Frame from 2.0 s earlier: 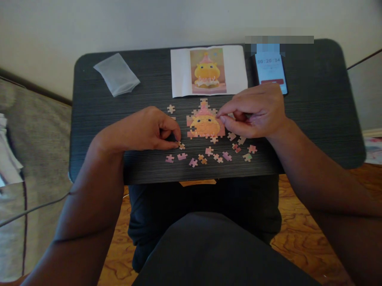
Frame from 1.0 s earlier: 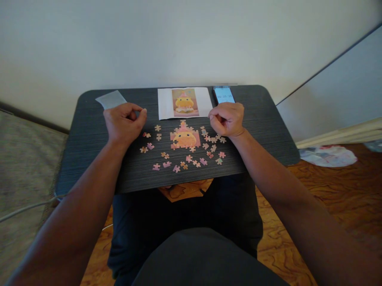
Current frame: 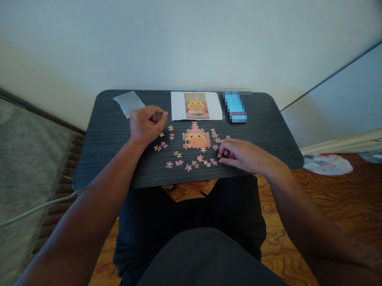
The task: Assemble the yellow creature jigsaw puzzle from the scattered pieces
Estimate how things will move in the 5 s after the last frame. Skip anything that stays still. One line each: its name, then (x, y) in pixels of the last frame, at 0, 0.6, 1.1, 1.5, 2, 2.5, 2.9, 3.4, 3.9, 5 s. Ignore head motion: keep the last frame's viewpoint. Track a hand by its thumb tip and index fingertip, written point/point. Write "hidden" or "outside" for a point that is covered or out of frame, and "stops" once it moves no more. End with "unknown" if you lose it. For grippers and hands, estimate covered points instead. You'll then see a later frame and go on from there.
pink and orange puzzle piece: (219, 156) (199, 140) (190, 137) (189, 137) (185, 142) (185, 142) (186, 143) (187, 142) (187, 142) (172, 147)
left hand: (166, 114)/(164, 118) (179, 127)/(179, 129) (188, 141)/(187, 141) (186, 141)/(186, 141) (180, 144)/(183, 145) (180, 144)/(183, 144) (181, 143)/(184, 143) (182, 142)/(185, 143) (183, 142)/(185, 144) (167, 138)/(170, 137)
right hand: (220, 161)/(222, 156) (198, 141)/(199, 140) (189, 135)/(194, 135) (190, 135)/(194, 136) (199, 142)/(193, 141) (197, 144)/(192, 144) (197, 145)/(192, 145) (197, 145)/(192, 145) (199, 143)/(192, 143) (235, 133)/(228, 132)

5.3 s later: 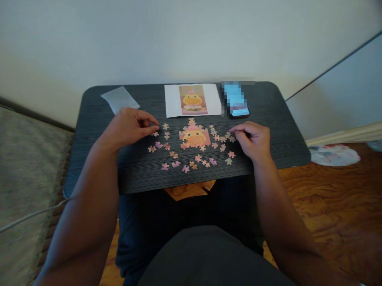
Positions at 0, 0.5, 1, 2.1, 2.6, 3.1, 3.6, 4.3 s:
peach puzzle piece with a red tip: (155, 133) (155, 133) (152, 134) (182, 144) stops
left hand: (157, 129)/(158, 127) (154, 131)/(155, 130) (154, 136)/(155, 134) (182, 145)/(182, 143) stops
right hand: (238, 132)/(230, 132) (233, 134)/(227, 134) (233, 134)/(228, 134) (214, 139)/(207, 139) (197, 143)/(191, 143) stops

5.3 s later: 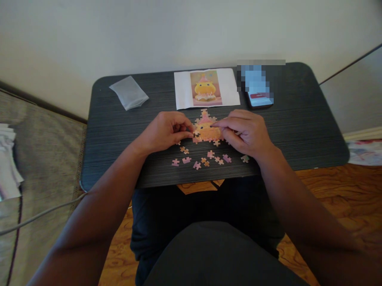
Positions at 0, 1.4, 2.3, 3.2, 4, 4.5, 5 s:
peach puzzle piece with a red tip: (196, 133) (167, 129) stops
left hand: (192, 135)/(193, 133) (167, 131)/(166, 127) (175, 117)/(174, 118) (163, 129)/(169, 121) (166, 130)/(167, 128) stops
right hand: (223, 129)/(212, 129) (256, 124)/(245, 123) (246, 135)/(234, 134) (250, 133)/(240, 131) (252, 128)/(242, 129) (250, 135)/(245, 137) (227, 163)/(226, 158)

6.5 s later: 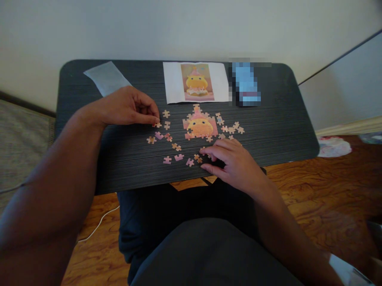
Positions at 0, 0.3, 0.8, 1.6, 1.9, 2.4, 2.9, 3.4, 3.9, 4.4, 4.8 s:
left hand: (158, 123)/(157, 122) (158, 122)/(157, 122) (158, 122)/(157, 122) (158, 123)/(157, 121) (158, 122)/(156, 121) (158, 122)/(157, 121) (158, 123)/(157, 121) (159, 123)/(157, 121) (158, 123)/(157, 121) (158, 121)/(157, 120) (170, 119)/(167, 118)
right hand: (203, 165)/(201, 155) (200, 165)/(200, 156) (215, 165)/(215, 157) (214, 162)/(216, 159) (214, 161)/(216, 160) (215, 160)/(215, 159) (214, 160)/(215, 159) (215, 160)/(214, 160) (214, 161)/(214, 161) (217, 156)/(216, 156) (216, 150)/(220, 149)

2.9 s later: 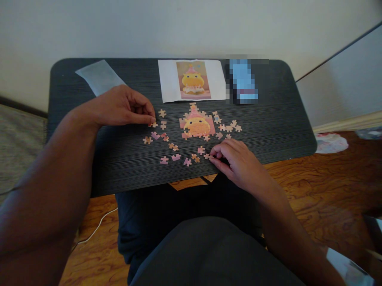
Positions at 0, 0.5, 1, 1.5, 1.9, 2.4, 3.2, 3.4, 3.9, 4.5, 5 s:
pale pink and cream puzzle piece: (208, 156) (207, 159) (207, 158) (209, 154) (212, 149) (207, 148) (206, 144) (204, 142) (204, 140) stops
left hand: (155, 122)/(153, 121) (155, 122)/(154, 121) (155, 122)/(153, 121) (154, 121)/(153, 119) (166, 118)/(163, 117) (200, 151)/(201, 151) unknown
right hand: (212, 159)/(213, 158) (213, 159)/(212, 159) (212, 160)/(212, 160) (215, 155)/(214, 155) (213, 149)/(218, 148) (209, 149)/(212, 146) (210, 146)/(211, 145) (213, 144)/(212, 144) (212, 144)/(209, 144) (209, 144)/(209, 144) (208, 141)/(207, 141)

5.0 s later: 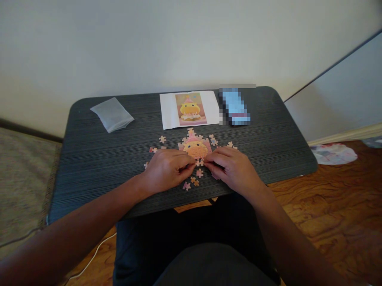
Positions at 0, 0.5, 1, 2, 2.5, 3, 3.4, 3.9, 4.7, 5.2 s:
pale pink and cream puzzle piece: (199, 162) (199, 160) (199, 160) (200, 160) (199, 160) (199, 160) (197, 162) (189, 170) stops
left hand: (193, 163)/(190, 170) (191, 163)/(187, 171) (190, 163)/(186, 171) (191, 163)/(187, 171) (190, 163)/(190, 170) (192, 163)/(190, 170) (189, 165)/(188, 170) (181, 171)/(180, 176) (184, 185)/(190, 189) (184, 168)/(183, 173)
right hand: (206, 164)/(205, 163) (207, 162)/(206, 161) (213, 163)/(211, 165) (212, 162)/(206, 160) (212, 163)/(206, 161) (211, 165)/(204, 163) (221, 158)/(213, 158) (221, 161)/(213, 162) (246, 152)/(237, 152) (232, 152)/(226, 151)

